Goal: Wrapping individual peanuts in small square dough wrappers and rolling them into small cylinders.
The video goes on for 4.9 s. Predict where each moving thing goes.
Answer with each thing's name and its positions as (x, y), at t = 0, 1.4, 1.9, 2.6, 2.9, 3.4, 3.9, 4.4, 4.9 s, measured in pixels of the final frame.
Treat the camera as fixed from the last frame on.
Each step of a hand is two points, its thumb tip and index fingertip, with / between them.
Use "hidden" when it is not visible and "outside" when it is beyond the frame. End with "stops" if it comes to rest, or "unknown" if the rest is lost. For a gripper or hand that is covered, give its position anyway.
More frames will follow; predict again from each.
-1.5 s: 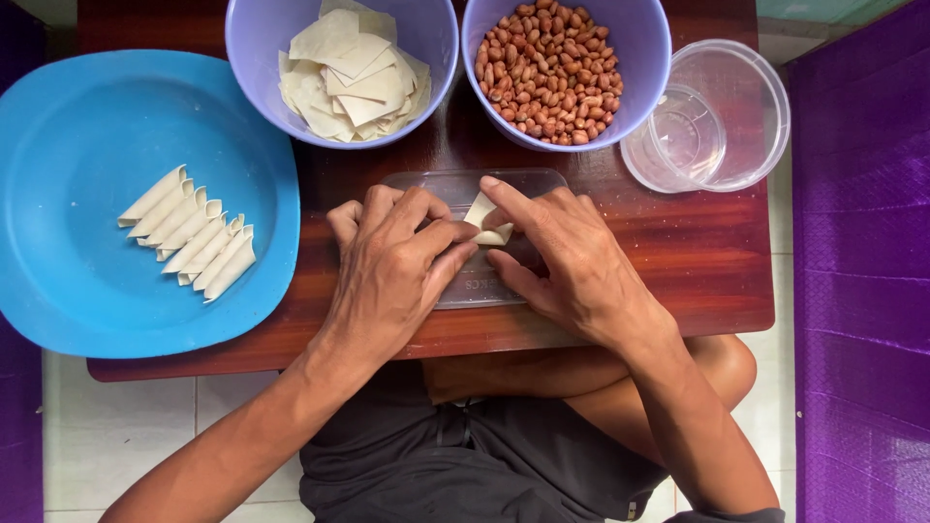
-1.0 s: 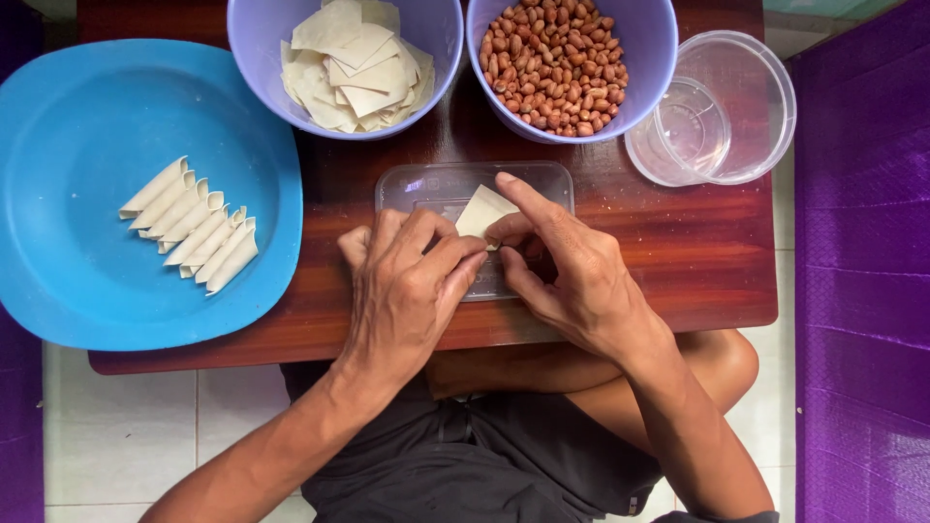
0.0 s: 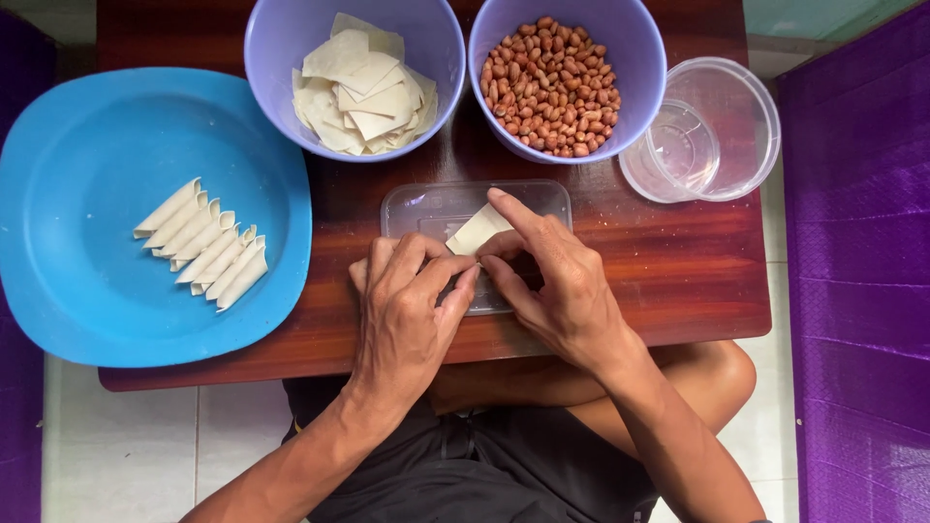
small dough wrapper with peanut filling: (477, 234) (493, 228) (486, 231) (494, 225) (492, 224) stops
left hand: (474, 277)/(475, 267) (485, 252)/(486, 250) (478, 256)/(470, 258) (491, 253)/(476, 246) (487, 251)/(481, 247) (485, 239)/(476, 233) (487, 243)/(476, 228) (482, 238)/(473, 227) (485, 231)/(477, 224)
right hand: (491, 266)/(493, 191) (498, 263)/(508, 213) (497, 249)/(504, 201) (505, 249)/(512, 191) (501, 245)/(506, 197) (500, 244)/(499, 181) (506, 245)/(501, 164) (498, 237)/(475, 185) (500, 224)/(498, 166)

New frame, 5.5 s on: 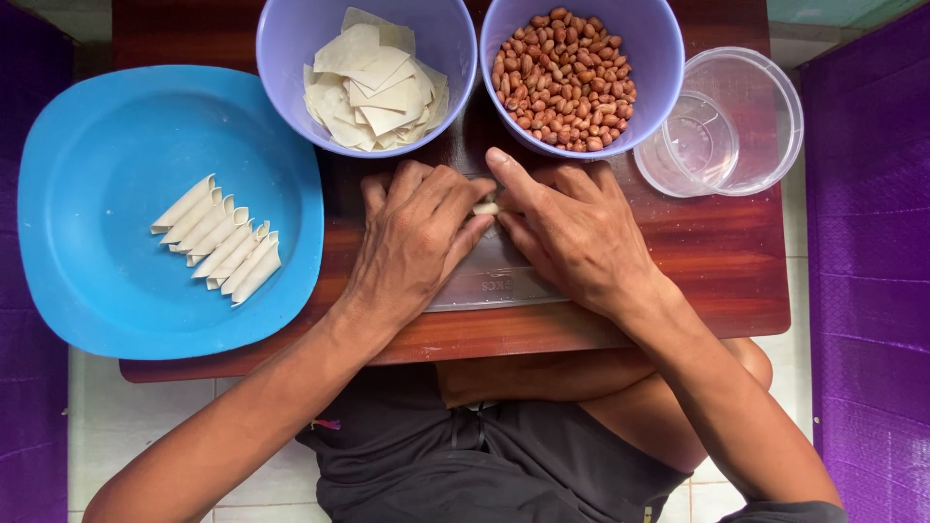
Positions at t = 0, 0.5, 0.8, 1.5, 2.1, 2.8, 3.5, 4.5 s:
small dough wrapper with peanut filling: (485, 209) (487, 204) (497, 205) (553, 224) (646, 226) (643, 231) (638, 238) (503, 251)
left hand: (489, 220)/(489, 186) (486, 213)/(482, 195) (475, 256)/(478, 240) (571, 235)/(580, 243) (647, 241)/(648, 255) (650, 250)/(647, 267) (642, 259)/(645, 264) (528, 278)/(519, 247)
right hand: (505, 212)/(500, 152) (503, 202)/(492, 149) (513, 211)/(537, 138) (576, 257)/(675, 226) (789, 138)/(725, 142) (769, 309)/(658, 224) (771, 324)/(652, 243) (541, 297)/(594, 199)

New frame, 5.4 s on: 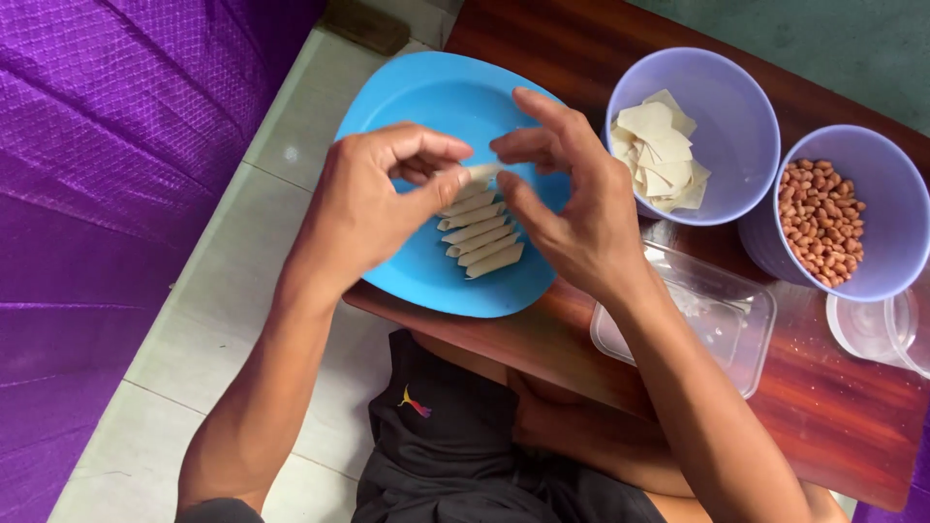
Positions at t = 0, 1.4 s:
left hand: (462, 184)/(468, 159) (461, 165)/(465, 161)
right hand: (506, 187)/(521, 96) (506, 162)/(509, 96)

